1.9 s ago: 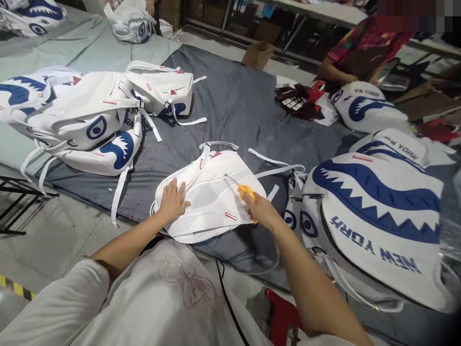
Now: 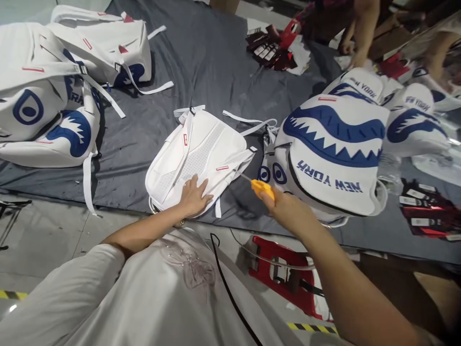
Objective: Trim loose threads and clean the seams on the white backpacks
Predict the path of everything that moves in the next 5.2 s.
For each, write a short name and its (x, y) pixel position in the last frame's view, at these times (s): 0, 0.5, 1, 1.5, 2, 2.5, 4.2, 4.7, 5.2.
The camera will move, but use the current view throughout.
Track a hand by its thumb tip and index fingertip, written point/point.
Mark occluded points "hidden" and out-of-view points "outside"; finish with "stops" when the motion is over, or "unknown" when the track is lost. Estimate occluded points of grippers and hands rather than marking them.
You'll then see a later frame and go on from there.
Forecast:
white shark-print backpack: (196, 161) (200, 161) (204, 159) (201, 148) (202, 149) (200, 146) (214, 172) (200, 163) (196, 161)
orange air blow gun: (262, 189) (209, 225) (213, 223) (218, 206) (212, 244) (194, 228) hidden hidden hidden
left hand: (207, 193)/(205, 178) (161, 166)/(166, 171) (165, 161)/(179, 174) (163, 151)/(177, 156) (167, 153)/(184, 160) (184, 195)/(194, 179) (209, 192)/(220, 193) (198, 168)/(201, 166) (196, 153)/(195, 155)
right hand: (261, 192)/(265, 194) (208, 228)/(209, 231) (211, 229)/(214, 232) (215, 211)/(218, 214) (210, 245)/(212, 247) (193, 233)/(195, 235) unknown

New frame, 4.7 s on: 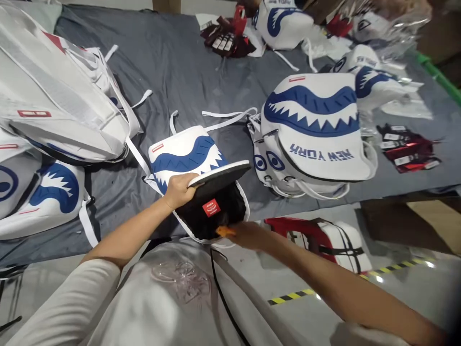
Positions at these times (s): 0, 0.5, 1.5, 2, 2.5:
white shark-print backpack: (200, 183) (196, 180) (208, 175) (210, 174) (213, 177)
orange air blow gun: hidden hidden (232, 193) (246, 206) (270, 203)
left hand: (201, 188)/(202, 185) (193, 174)/(193, 175) (196, 173)/(194, 173) (201, 175)/(199, 175) (200, 183)/(199, 181)

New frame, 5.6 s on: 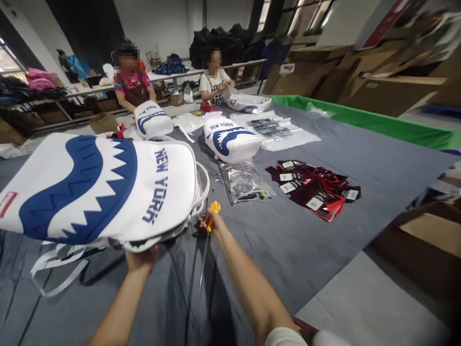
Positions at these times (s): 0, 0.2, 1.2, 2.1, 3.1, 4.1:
white shark-print backpack: (104, 187) (107, 177) (146, 133) stops
orange air blow gun: (212, 213) (224, 236) (295, 249) (298, 270) hidden hidden
stack of shark-print backpacks: (122, 242) (135, 220) (154, 170) stops
clear plastic bag of small parts: (243, 181) (243, 181) (243, 181) (219, 198) (196, 229) (204, 159)
small green and black tool: hidden hidden (264, 201) (291, 210) (282, 202) hidden
left hand: (130, 235)/(140, 227) (141, 213)/(151, 205) (225, 196)/(217, 183) (199, 218)/(207, 211) (176, 233)/(173, 234) (184, 219)/(180, 206)
right hand: (204, 211)/(200, 214) (218, 230)/(214, 232) (274, 224)/(281, 219) (294, 221)/(293, 224) unknown

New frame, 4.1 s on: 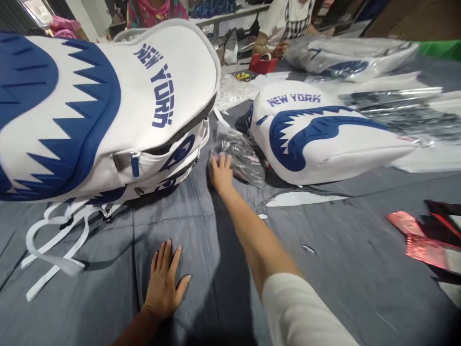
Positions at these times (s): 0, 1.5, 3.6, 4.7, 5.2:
clear plastic bag of small parts: (239, 157) (227, 148) hidden hidden hidden
left hand: (182, 270)/(180, 247) (180, 270)/(178, 247) outside outside unknown
right hand: (211, 176)/(213, 163) (237, 185)/(225, 170) unknown

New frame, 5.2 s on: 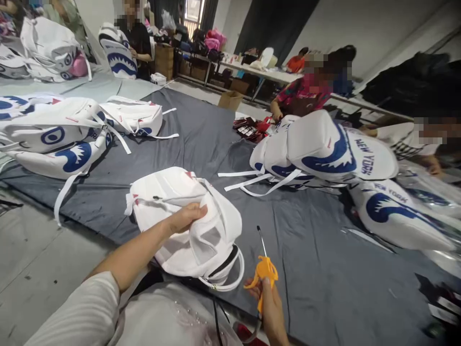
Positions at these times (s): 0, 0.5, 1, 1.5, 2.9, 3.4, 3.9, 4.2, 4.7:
orange air blow gun: (265, 275) (227, 250) (184, 184) (164, 191) (215, 241) (217, 220) (205, 277) (193, 268) (194, 256)
white shark-print backpack: (131, 162) (168, 224) (142, 214) hidden (162, 208) (168, 209) (162, 202) (161, 199) (170, 197)
right hand: (264, 276)/(253, 274) (230, 257)/(221, 253) (179, 191)/(186, 195) (156, 199)/(166, 205) (215, 246)/(224, 259) (214, 228)/(218, 233) (206, 288)/(209, 295) (191, 277)/(197, 281) (191, 260)/(195, 263)

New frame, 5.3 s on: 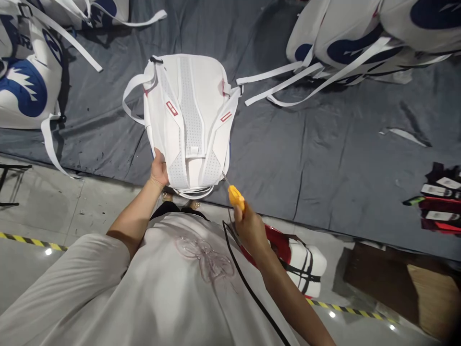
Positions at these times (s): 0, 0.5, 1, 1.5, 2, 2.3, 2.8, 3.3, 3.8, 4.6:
orange air blow gun: (236, 199) (220, 215) (235, 223) (256, 191) (243, 166) (243, 163) (240, 161) (235, 155) stops
white shark-print backpack: (189, 123) (196, 125) (194, 126) (187, 139) (180, 139) (181, 138) (182, 134) stops
left hand: (156, 147)/(176, 146) (165, 151)/(183, 151) (177, 92)/(158, 66) (146, 109)/(130, 99) (234, 132)/(237, 130) (236, 133)/(233, 134) (236, 130)/(230, 133) (237, 133)/(240, 134) (240, 133)/(234, 137) (240, 132)/(235, 136)
right hand: (238, 208)/(237, 207) (222, 222)/(224, 220) (236, 227)/(231, 222) (254, 192)/(247, 196) (241, 167)/(241, 175) (242, 164)/(242, 172) (236, 163)/(240, 172) (231, 158)/(233, 167) (233, 156)/(236, 162) (231, 158)/(232, 164)

